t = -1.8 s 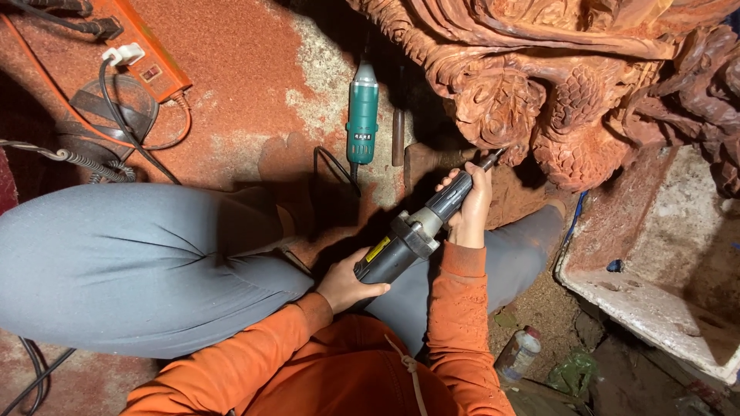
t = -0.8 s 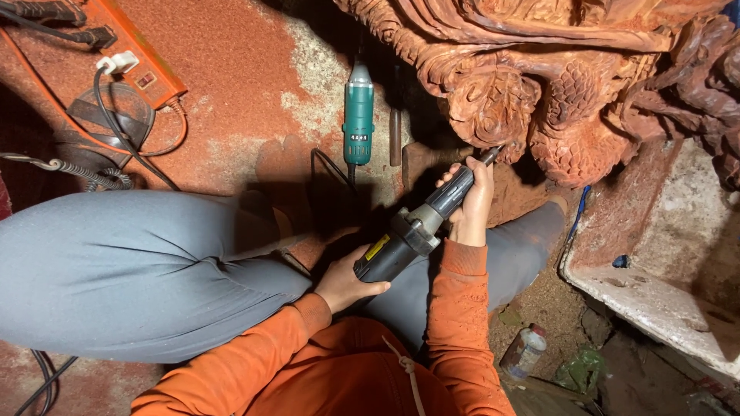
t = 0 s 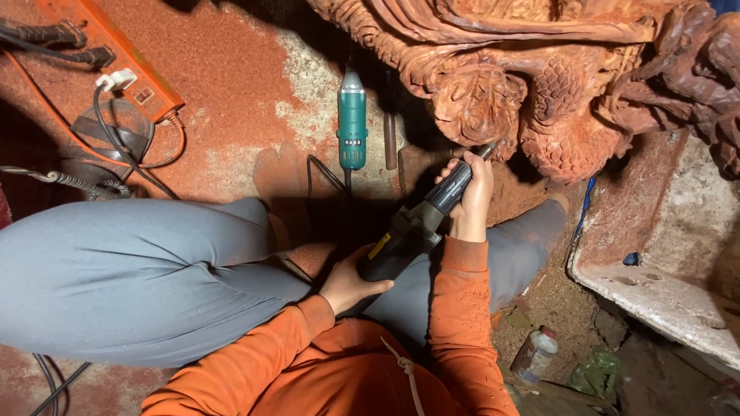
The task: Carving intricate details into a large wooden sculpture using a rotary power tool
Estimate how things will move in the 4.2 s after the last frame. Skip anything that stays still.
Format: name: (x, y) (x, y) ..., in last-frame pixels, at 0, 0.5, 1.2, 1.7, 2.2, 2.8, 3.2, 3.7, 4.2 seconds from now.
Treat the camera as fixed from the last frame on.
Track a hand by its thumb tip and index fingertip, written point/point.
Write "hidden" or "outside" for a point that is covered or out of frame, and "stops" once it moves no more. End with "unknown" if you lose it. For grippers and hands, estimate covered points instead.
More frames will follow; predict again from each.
black and grey rotary die grinder: (423, 218) (422, 216) (417, 214) (416, 212) (409, 209) (408, 211) (408, 208) (405, 205) (403, 202)
left hand: (397, 284)/(380, 246) (397, 283)/(380, 249) (396, 280)/(377, 246) (394, 278)/(375, 241) (384, 277)/(369, 243) (377, 273)/(372, 240) (373, 271)/(367, 237) (371, 269)/(365, 235) (370, 266)/(363, 231)
right hand: (469, 154)/(476, 156) (463, 151)/(472, 152) (459, 147)/(467, 146) (460, 149)/(464, 152) (448, 148)/(453, 146) (449, 146)/(445, 148) (453, 146)/(446, 148) (449, 145)/(444, 145) (446, 143)/(442, 145)

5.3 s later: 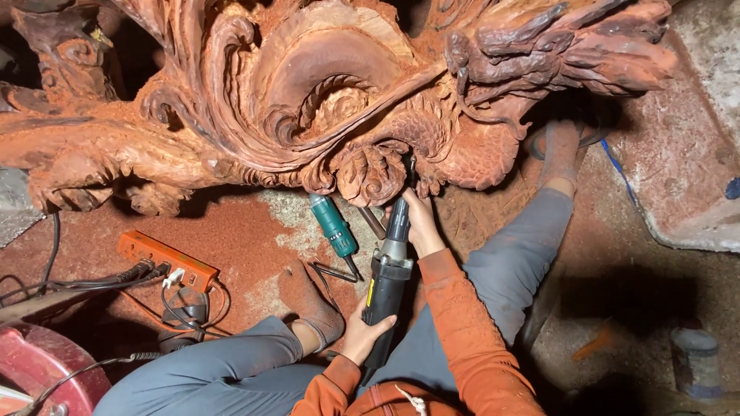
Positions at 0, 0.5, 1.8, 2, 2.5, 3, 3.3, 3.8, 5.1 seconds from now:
black and grey rotary die grinder: (392, 257) (390, 260) (379, 276) (381, 277) (394, 271) (398, 269) (397, 269) (391, 272) (395, 266)
left hand: (392, 320)/(378, 292) (386, 326)/(371, 297) (371, 348)/(357, 316) (372, 350)/(356, 316) (387, 350)/(366, 315) (395, 350)/(366, 315) (392, 351)/(365, 315) (389, 353)/(360, 317) (391, 351)/(356, 307)
right hand: (401, 189)/(399, 195) (401, 191)/(401, 196) (394, 200)/(397, 196) (401, 200)/(399, 191) (416, 196)/(411, 195) (420, 193)/(412, 194) (418, 194)/(411, 194) (411, 195)/(403, 184) (415, 188)/(405, 186)

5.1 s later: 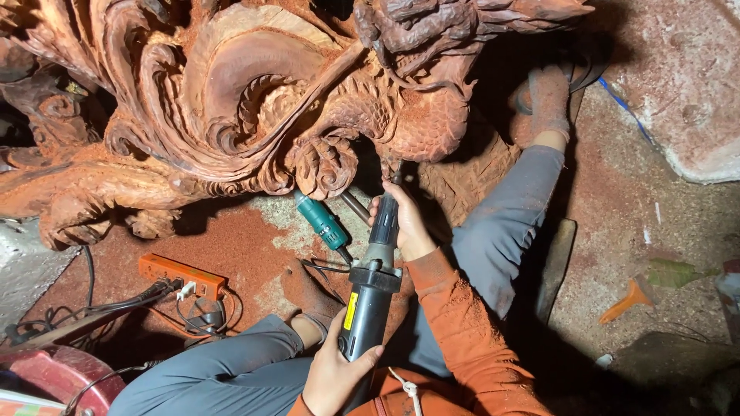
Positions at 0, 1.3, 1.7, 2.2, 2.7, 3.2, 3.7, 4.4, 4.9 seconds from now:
right hand: (387, 182)/(381, 181) (378, 189)/(375, 184) (386, 180)/(378, 177) (380, 181)/(374, 176) (373, 184)/(372, 188) (377, 187)/(373, 191) (381, 187)/(375, 190) (382, 197)/(377, 202) (381, 198)/(376, 203)

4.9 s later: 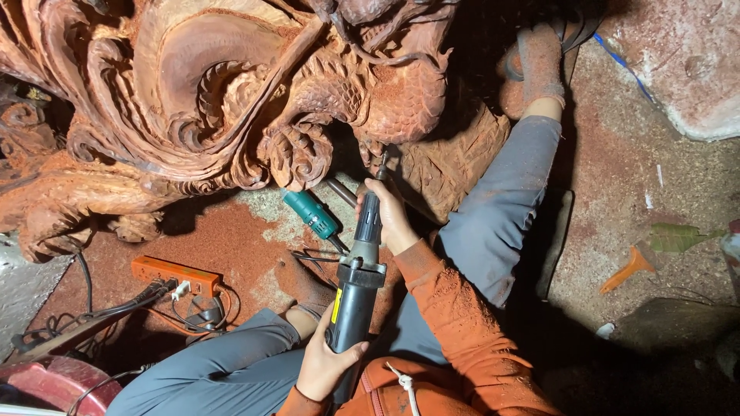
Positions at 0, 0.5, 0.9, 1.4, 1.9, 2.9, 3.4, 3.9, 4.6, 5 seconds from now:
black and grey rotary die grinder: (362, 261) (360, 264) (359, 266) (356, 267) (364, 260) (355, 269) (362, 262) (367, 266) (378, 260) (378, 258)
left hand: (364, 349)/(339, 303) (363, 351)/(337, 306) (361, 353)/(334, 308) (359, 353)/(333, 308) (366, 346)/(339, 302) (358, 354)/(334, 311) (365, 347)/(339, 302) (369, 347)/(347, 304) (388, 333)/(366, 293) (388, 330)/(368, 288)
right hand: (367, 180)/(364, 186) (367, 182)/(363, 185) (365, 184)/(361, 187) (360, 185)/(358, 188) (368, 178)/(363, 184) (360, 186)/(362, 171) (367, 179)/(366, 172) (372, 185)/(372, 175) stops

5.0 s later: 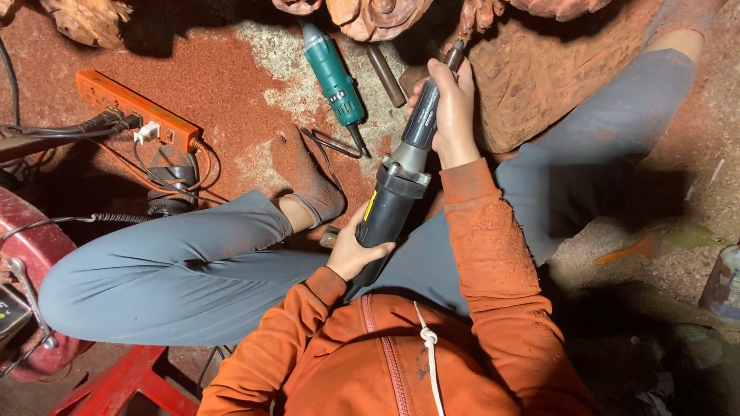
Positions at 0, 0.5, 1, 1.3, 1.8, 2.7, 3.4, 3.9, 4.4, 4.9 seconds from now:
right hand: (434, 64)/(438, 57) (437, 59)/(449, 37) (437, 60)/(450, 38) (438, 63)/(449, 41) (444, 60)/(452, 41) (442, 63)/(450, 43) (437, 64)/(447, 43) (434, 57)/(436, 48) (437, 61)/(443, 43) (435, 59)/(442, 40)

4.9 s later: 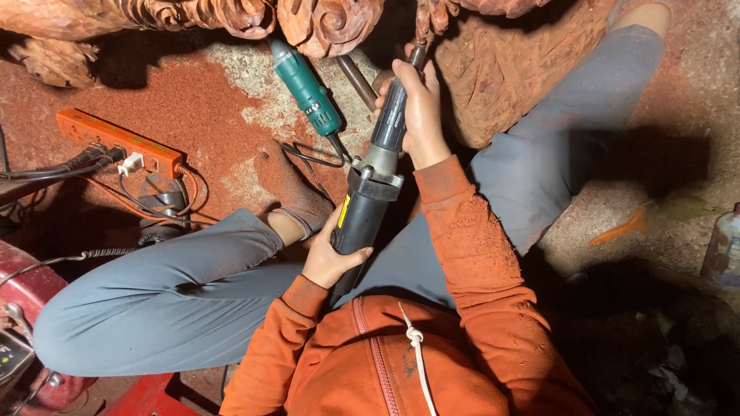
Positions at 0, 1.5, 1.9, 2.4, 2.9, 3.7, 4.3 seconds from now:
black and grey rotary die grinder: (377, 172) (355, 179) (352, 181) (355, 181) (357, 180) (370, 175) (355, 169)
left hand: (367, 254)/(348, 205) (337, 258)/(318, 207) (335, 260)/(317, 209) (343, 265)/(322, 211) (348, 265)/(325, 212) (361, 261)/(334, 211) (343, 274)/(313, 202)
right hand: (399, 64)/(406, 43) (387, 73)/(389, 55) (382, 73)/(383, 57) (381, 68)/(381, 60) (380, 63)/(380, 60) (391, 64)/(388, 63) (386, 57)/(382, 43)

